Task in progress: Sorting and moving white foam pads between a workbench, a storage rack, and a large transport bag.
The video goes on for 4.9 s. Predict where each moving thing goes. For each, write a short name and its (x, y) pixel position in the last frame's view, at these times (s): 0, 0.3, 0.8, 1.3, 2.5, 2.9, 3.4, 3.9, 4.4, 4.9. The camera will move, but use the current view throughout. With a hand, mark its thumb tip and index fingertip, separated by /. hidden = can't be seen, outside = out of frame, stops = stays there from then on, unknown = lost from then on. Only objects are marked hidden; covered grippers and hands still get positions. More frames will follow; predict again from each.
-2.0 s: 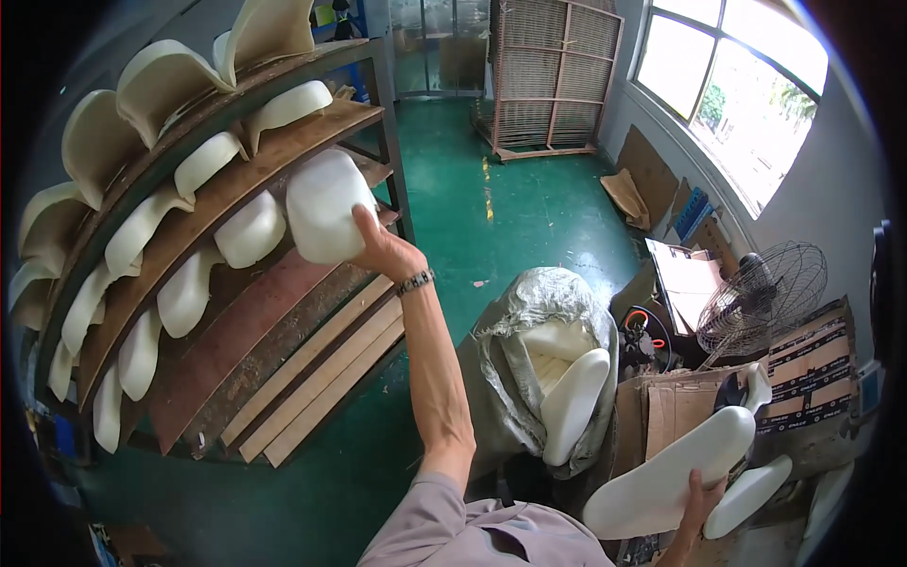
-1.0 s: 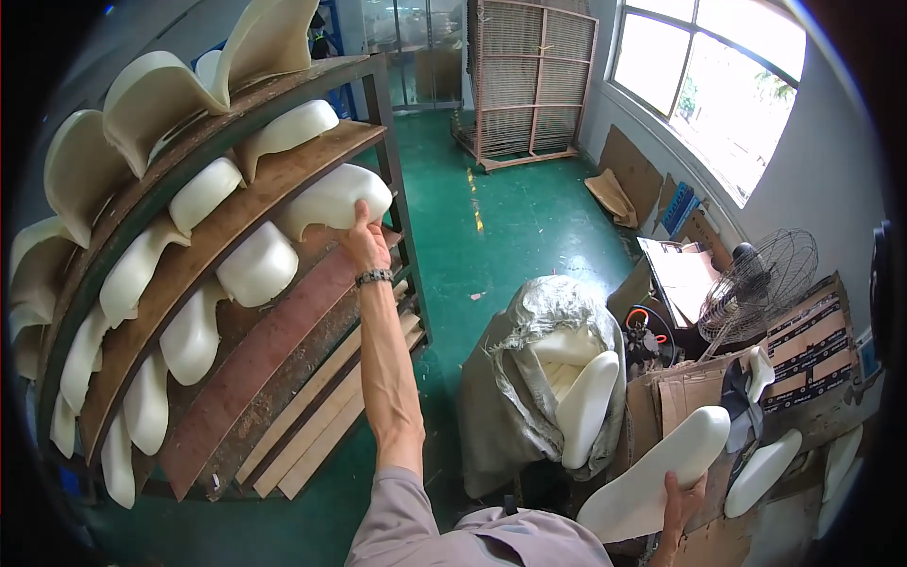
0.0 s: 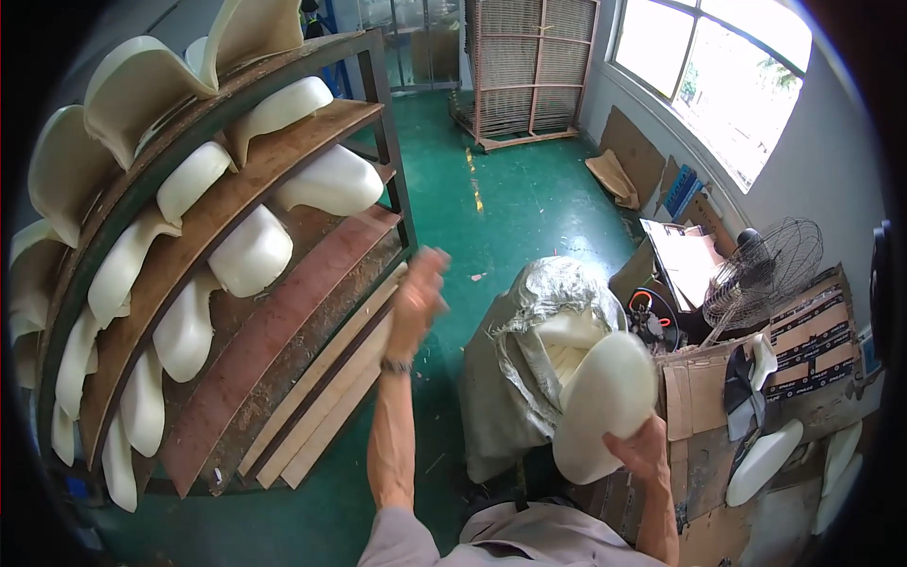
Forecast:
white foam seat pad: (605, 407) (532, 446) (478, 377) (387, 311) hidden hidden hidden hidden hidden hidden
white foam seat pad: (764, 462) (764, 462) (764, 462) (764, 462) (764, 462) (764, 462) (767, 458) (718, 489) (675, 483) (680, 473)
left hand: (439, 298)/(423, 256) (470, 488)/(494, 437) (414, 473)/(415, 444) (388, 397)/(385, 367) (416, 361)/(425, 353) (463, 445)/(459, 444) (632, 420)/(624, 410) (665, 417)/(656, 416) (668, 442)/(667, 445) unknown
right hand: (613, 431)/(632, 397) (557, 460)/(555, 427) (502, 414)/(493, 378) (613, 459)/(614, 440) (659, 473)/(668, 464) (729, 492)/(718, 508) (756, 485)/(752, 489) (756, 520)/(751, 516) (784, 485)/(778, 482) (831, 473)/(828, 466)

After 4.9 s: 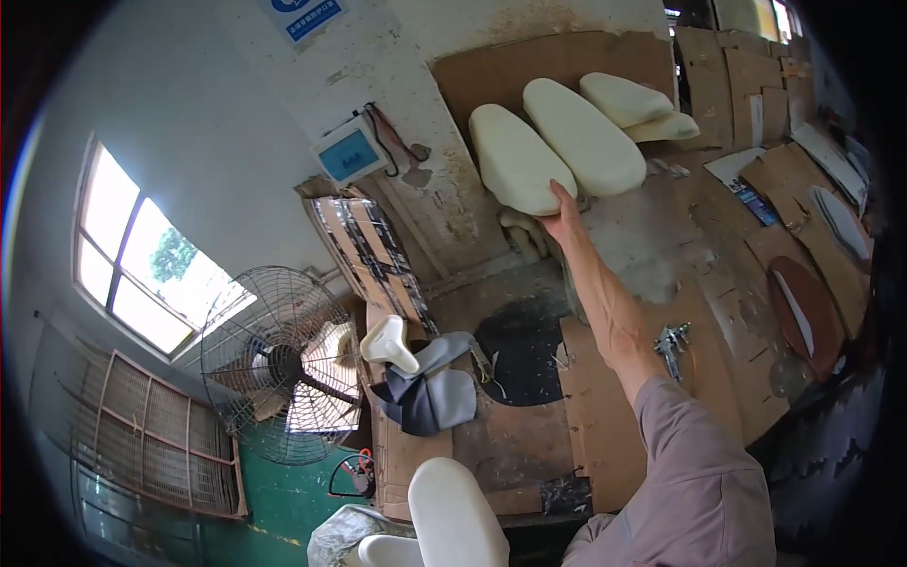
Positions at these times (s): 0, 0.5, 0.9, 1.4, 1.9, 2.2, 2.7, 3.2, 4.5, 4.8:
white foam seat pad: (490, 523) (474, 526) (461, 528) (475, 531) outside outside hidden outside outside hidden
white foam seat pad: (520, 159) (532, 257) (563, 416) (567, 421) (566, 488) outside outside hidden hidden hidden
white foam seat pad: hidden hidden (531, 323) (557, 400) stops
right hand: (551, 180)/(542, 181) (592, 359)/(582, 345) (611, 482)/(596, 483) (563, 358)/(552, 318) (564, 405)/(536, 379) (492, 542)/(475, 491) outside outside outside (565, 560)/(569, 545)

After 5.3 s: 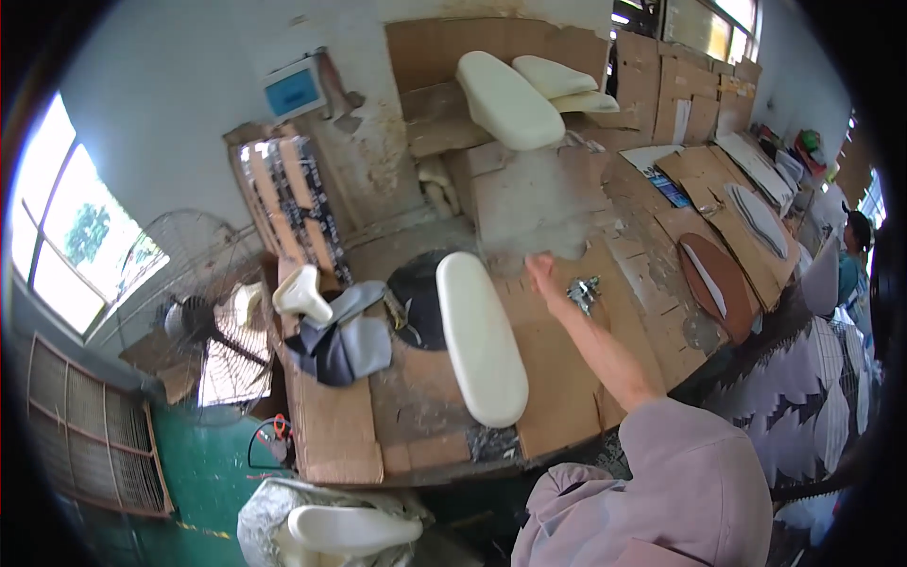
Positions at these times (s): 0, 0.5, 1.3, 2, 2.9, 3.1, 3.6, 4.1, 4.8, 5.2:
white foam seat pad: (480, 339) (480, 339) (431, 384) (433, 412) (434, 423) (427, 431) (419, 440) (431, 445) (422, 442) (413, 463)
white foam seat pad: (509, 101) (523, 103) (529, 331) stops
white foam seat pad: (554, 75) (554, 75) (554, 75) (554, 75) (554, 75) (559, 78) (562, 92) (587, 207) (621, 246) (629, 233)
white foam seat pad: (585, 102) (585, 102) (585, 102) (585, 102) (585, 102) (576, 110) (569, 148) (599, 294) (590, 297) (590, 297)
left hand: outside (431, 355)/(420, 352) (381, 374)/(361, 375) (375, 412)/(380, 424) (373, 440)/(369, 450) (369, 449)/(366, 461) (364, 442)/(357, 440) (374, 465)/(365, 459) (369, 463)/(356, 461) (368, 489)/(352, 491)
right hand: (524, 262)/(530, 260) (555, 117)/(552, 126) (588, 376)/(582, 365) (604, 94)/(597, 105) (599, 68)/(617, 90) (578, 89)/(587, 97) (597, 132)/(600, 130) (633, 276)/(631, 270) (634, 280)/(637, 273) (637, 243)/(650, 246)

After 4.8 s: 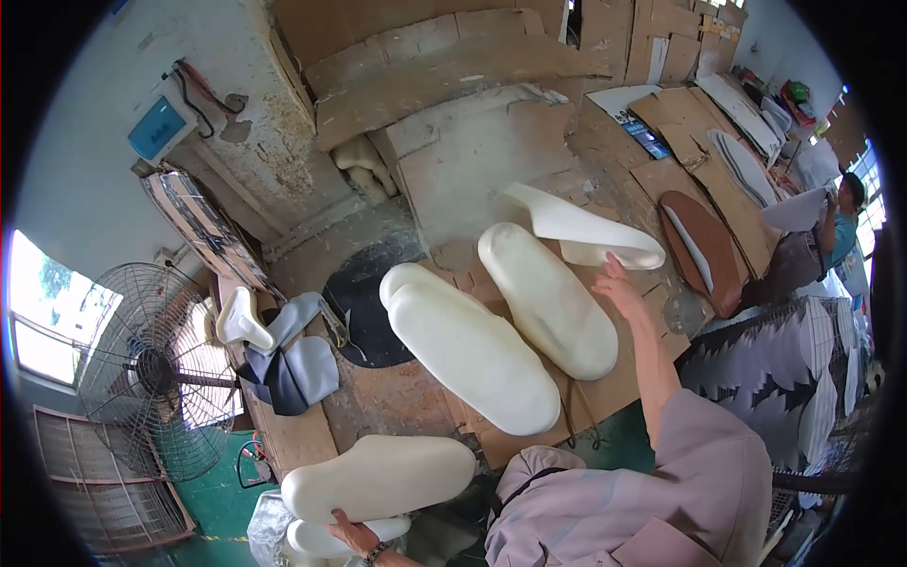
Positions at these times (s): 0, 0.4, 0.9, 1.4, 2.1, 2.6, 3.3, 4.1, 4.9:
white foam seat pad: (378, 478) (379, 487) (375, 497) (362, 488) (398, 520) outside outside hidden hidden
white foam seat pad: (585, 228) (595, 206) (610, 176) (491, 276) (431, 436) (384, 479) outside outside outside
left hand: (332, 509)/(324, 500) (343, 518)/(330, 520) (343, 521)/(331, 522) (346, 557)/(340, 541) outside/(384, 558) outside outside outside outside
right hand: (602, 268)/(606, 254) (606, 215)/(621, 215) (642, 180)/(647, 168) (571, 274)/(553, 256) (440, 411)/(446, 412) (393, 447)/(397, 459) outside outside outside

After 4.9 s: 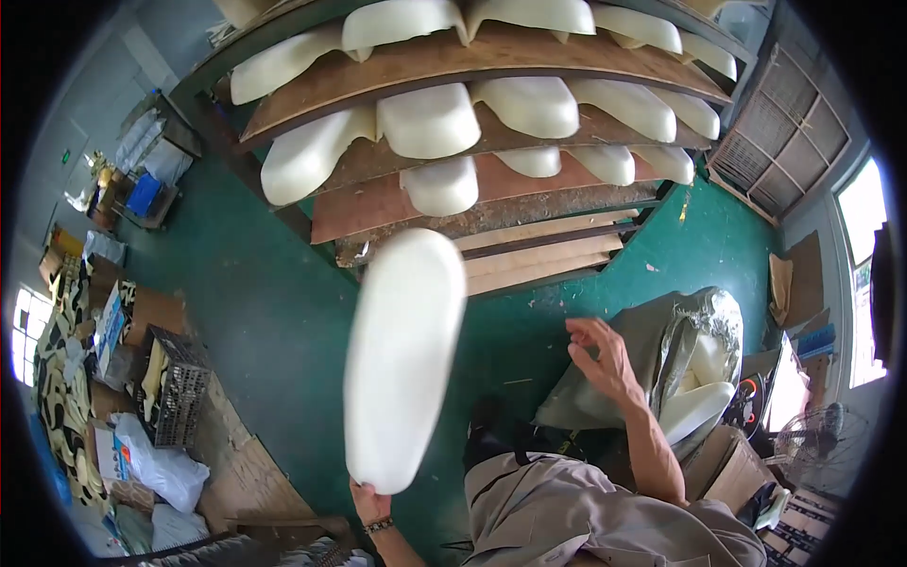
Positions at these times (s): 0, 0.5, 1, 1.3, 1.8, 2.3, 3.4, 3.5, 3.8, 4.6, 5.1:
white foam seat pad: outside outside outside outside outside outside outside outside outside outside (697, 478)
white foam seat pad: outside outside outside outside outside outside outside outside (704, 543) (701, 519) (517, 402)
white foam seat pad: (404, 359) (355, 264) (345, 198) hidden hidden hidden hidden hidden hidden (354, 199) (354, 199)
left hand: (369, 483)/(362, 455) (334, 339)/(340, 319) (323, 208)/(341, 195) (419, 300)/(425, 299) (627, 453)/(629, 461) (708, 550)/(706, 540) (727, 544)/(738, 523) (726, 538)/(736, 515) (698, 505)/(695, 484) (656, 502)/(654, 498) (453, 476)/(456, 448)
right hand: (577, 348)/(574, 323) (605, 408)/(606, 394) (582, 458)/(588, 445) (608, 513)/(617, 505) outside outside outside outside outside outside (712, 527)/(713, 514)

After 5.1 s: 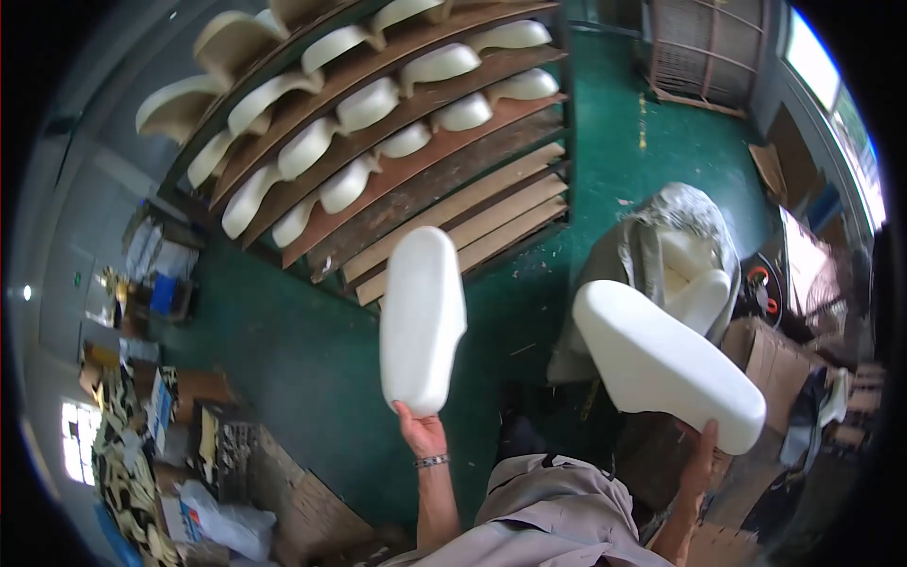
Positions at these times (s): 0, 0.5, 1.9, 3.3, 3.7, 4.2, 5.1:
white foam seat pad: (667, 363) (472, 289) (362, 240) hidden hidden hidden (369, 214)
white foam seat pad: (421, 320) (327, 280) (315, 260) stops
white foam seat pad: outside outside outside outside outside outside (626, 364)
left hand: (394, 404)/(402, 384) (327, 339)/(334, 326) (384, 265)/(392, 265) (491, 354)/(489, 354) (628, 409)/(621, 399) (651, 422)/(647, 416) (496, 377)/(519, 349)
right hand: (714, 422)/(713, 406) (547, 333)/(553, 327) (415, 264)/(423, 263) (677, 476)/(680, 474) outside outside (746, 328)/(744, 316)

